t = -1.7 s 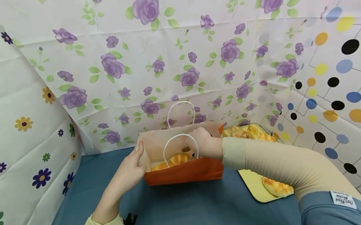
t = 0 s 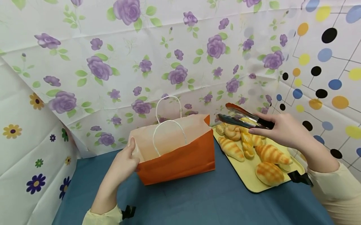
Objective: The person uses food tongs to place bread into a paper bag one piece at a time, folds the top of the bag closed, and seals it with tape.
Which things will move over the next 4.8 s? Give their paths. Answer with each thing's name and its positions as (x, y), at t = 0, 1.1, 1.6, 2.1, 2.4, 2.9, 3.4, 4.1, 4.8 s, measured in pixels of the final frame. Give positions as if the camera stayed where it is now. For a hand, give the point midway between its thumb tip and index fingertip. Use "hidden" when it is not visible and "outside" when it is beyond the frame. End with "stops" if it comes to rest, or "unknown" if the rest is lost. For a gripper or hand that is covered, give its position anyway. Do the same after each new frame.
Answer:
metal food tongs with black handle: (246, 118) (256, 136) (253, 143) (250, 147) (252, 149) (253, 152) (249, 152) (247, 154) (245, 152)
right hand: (247, 122) (257, 139) (255, 146) (252, 148) (254, 151) (256, 154) (252, 156) (248, 156) (248, 155)

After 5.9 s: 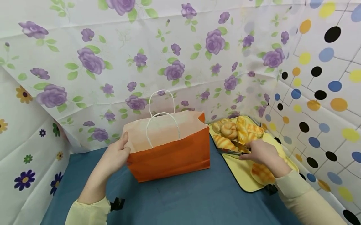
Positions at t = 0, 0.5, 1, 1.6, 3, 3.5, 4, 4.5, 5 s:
metal food tongs with black handle: (236, 149) (235, 150) (237, 150) (240, 148) (246, 148) (245, 143) (245, 130) (238, 128) (218, 112)
striped cone-shaped bread roll: (226, 144) (226, 144) (226, 144) (227, 142) (227, 136) (228, 131) (228, 111) (221, 106) (191, 99)
right hand: (239, 156) (240, 157) (241, 157) (240, 151) (245, 150) (247, 145) (246, 135) (237, 131) (217, 118)

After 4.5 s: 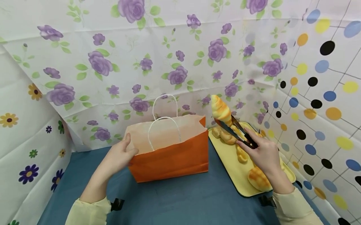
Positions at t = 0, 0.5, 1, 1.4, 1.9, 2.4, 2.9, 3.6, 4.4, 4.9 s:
metal food tongs with black handle: (237, 132) (218, 116) (193, 121) (189, 131) (191, 143) (190, 143) (180, 145) (181, 146) (184, 145) (184, 148)
striped cone-shaped bread roll: (221, 110) (193, 102) (171, 127) (168, 139) (173, 152) (169, 154) (162, 155) (165, 155) stops
left hand: (134, 139) (134, 139) (134, 140) (134, 140) (133, 140) (130, 143) (130, 145) stops
right hand: (236, 135) (218, 121) (197, 121) (192, 131) (197, 142) (193, 143) (186, 145) (184, 146) (188, 144) (188, 143)

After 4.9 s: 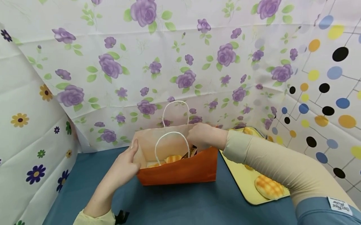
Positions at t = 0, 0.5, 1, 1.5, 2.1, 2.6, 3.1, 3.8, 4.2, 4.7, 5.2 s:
metal food tongs with black handle: (192, 152) (193, 154) (190, 153) (188, 146) (193, 138) (206, 131) (233, 131) (264, 139) (261, 148) (259, 151) (255, 152)
right hand: (196, 147) (196, 146) (196, 150) (192, 148) (195, 140) (209, 133) (234, 134) (264, 140) (262, 150) (259, 154) (256, 154)

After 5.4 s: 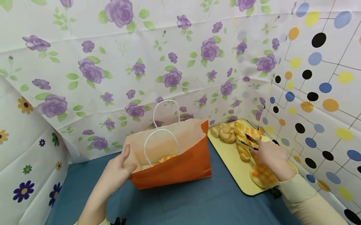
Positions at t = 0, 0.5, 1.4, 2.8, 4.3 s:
metal food tongs with black handle: (249, 143) (254, 142) (252, 128) (195, 119) (184, 140)
long braided yellow bread: (242, 142) (243, 138) (232, 115) (165, 124) (169, 151)
right hand: (249, 147) (253, 146) (252, 133) (197, 119) (187, 138)

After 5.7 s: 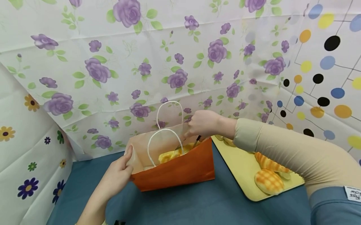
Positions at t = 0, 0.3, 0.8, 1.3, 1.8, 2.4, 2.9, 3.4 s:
metal food tongs with black handle: (192, 141) (194, 140) (195, 139) (195, 140) (195, 140) (190, 139) (194, 131) (206, 126)
right hand: (192, 140) (194, 140) (194, 139) (198, 138) (196, 140) (192, 138) (194, 132) (207, 127)

